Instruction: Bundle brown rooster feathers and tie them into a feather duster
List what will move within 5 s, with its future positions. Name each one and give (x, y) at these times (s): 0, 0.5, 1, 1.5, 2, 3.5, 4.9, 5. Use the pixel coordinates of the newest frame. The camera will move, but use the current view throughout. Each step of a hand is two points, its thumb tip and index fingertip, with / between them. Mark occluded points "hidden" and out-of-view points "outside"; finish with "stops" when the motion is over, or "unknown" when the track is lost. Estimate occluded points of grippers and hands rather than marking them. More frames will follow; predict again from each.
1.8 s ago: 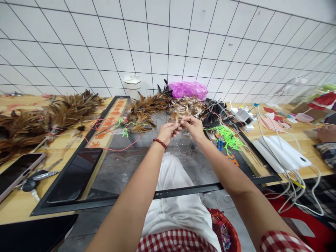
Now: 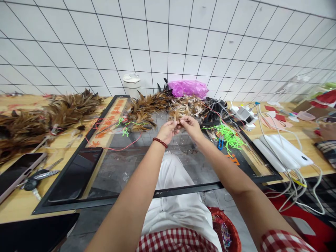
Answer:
right hand: (179, 121)/(179, 122) (178, 128)/(175, 123) (181, 123)/(181, 125) (180, 126)/(177, 125) (181, 125)/(179, 126) (177, 127)/(179, 116) (179, 126)/(180, 122) (178, 128)/(179, 119)

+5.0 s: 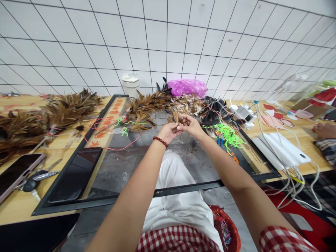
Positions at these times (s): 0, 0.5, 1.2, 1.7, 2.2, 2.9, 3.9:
small bunch of brown rooster feathers: (176, 118) (179, 118) (176, 118) (174, 117) (165, 113) (166, 113) (172, 111)
left hand: (179, 124)/(180, 124) (181, 128)/(183, 129) (179, 123)/(181, 124) (177, 122)/(179, 123) (171, 117)/(172, 118) (171, 118)/(172, 118) (180, 121)/(178, 121)
right hand: (177, 127)/(179, 118) (182, 124)/(181, 128) (179, 125)/(180, 120) (178, 126)/(178, 114) (186, 122)/(183, 121) (183, 120)/(185, 116) (179, 121)/(183, 119)

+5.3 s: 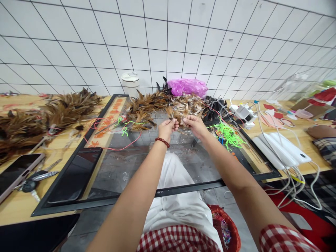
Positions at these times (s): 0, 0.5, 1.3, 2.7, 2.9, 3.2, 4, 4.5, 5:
small bunch of brown rooster feathers: (171, 113) (178, 117) (169, 114) (158, 112) (156, 113) (173, 113) (161, 114) (171, 115) (177, 117)
left hand: (177, 119)/(176, 121) (184, 123)/(181, 126) (174, 118)/(174, 120) (164, 115)/(164, 118) (162, 116)/(163, 118) (180, 119)/(179, 121) (167, 114)/(166, 117) (177, 120)/(175, 122) (182, 123)/(181, 125)
right hand: (183, 120)/(186, 123) (181, 121)/(182, 122) (182, 121)/(184, 122) (179, 129)/(178, 130) (181, 121)/(181, 124) (180, 119)/(181, 123) (182, 132)/(179, 133) (183, 116)/(185, 121) (183, 123)/(182, 123)

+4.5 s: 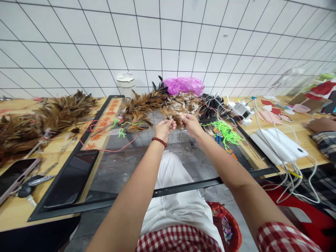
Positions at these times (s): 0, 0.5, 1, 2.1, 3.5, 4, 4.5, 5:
small bunch of brown rooster feathers: (167, 114) (174, 116) (174, 116) (179, 117) (154, 112) (169, 113) (173, 115) (172, 115)
left hand: (173, 119)/(172, 121) (178, 122)/(178, 124) (179, 122)/(177, 125) (183, 126)/(182, 128) (161, 116)/(162, 118) (173, 119)/(174, 121) (178, 120)/(177, 124) (175, 120)/(176, 122)
right hand: (179, 115)/(182, 120) (179, 122)/(178, 122) (176, 120)/(178, 122) (182, 123)/(183, 126) (182, 125)/(182, 127) (179, 120)/(182, 121) (179, 118)/(181, 120) (180, 116)/(183, 116)

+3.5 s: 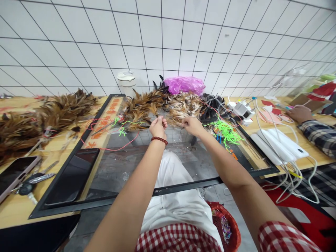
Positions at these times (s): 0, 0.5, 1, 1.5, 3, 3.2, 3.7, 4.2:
small bunch of brown rooster feathers: (155, 111) (170, 113) (174, 115) (173, 114) (174, 116) (175, 116) (169, 113) (163, 111)
left hand: (161, 115)/(163, 117) (174, 118)/(174, 120) (179, 120)/(178, 123) (176, 119)/(176, 122) (177, 122)/(176, 125) (179, 124)/(178, 127) (172, 119)/(172, 121) (167, 118)/(168, 119)
right hand: (183, 125)/(183, 127) (180, 119)/(183, 121) (179, 118)/(182, 119) (181, 116)/(184, 116) (179, 124)/(178, 124) (180, 123)/(178, 124) (184, 122)/(183, 122) (183, 120)/(183, 122)

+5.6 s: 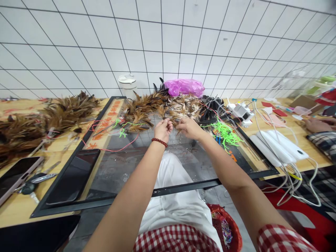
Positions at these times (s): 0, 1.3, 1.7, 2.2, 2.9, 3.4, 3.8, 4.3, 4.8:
small bunch of brown rooster feathers: (163, 113) (174, 117) (177, 119) (178, 120) (178, 119) (171, 116) (160, 115) (166, 115) (175, 118)
left hand: (167, 119)/(169, 120) (176, 123)/(177, 124) (180, 127)/(178, 128) (182, 128)/(184, 130) (182, 130)/(183, 132) (173, 122)/(174, 122) (165, 119)/(166, 119) (169, 121)/(171, 121) (178, 125)/(179, 127)
right hand: (180, 130)/(177, 130) (178, 121)/(180, 123) (178, 125)/(179, 128) (179, 124)/(180, 125) (178, 125)/(179, 125) (176, 124)/(176, 113) (177, 130)/(179, 129) (178, 121)/(180, 124) (178, 121)/(180, 123)

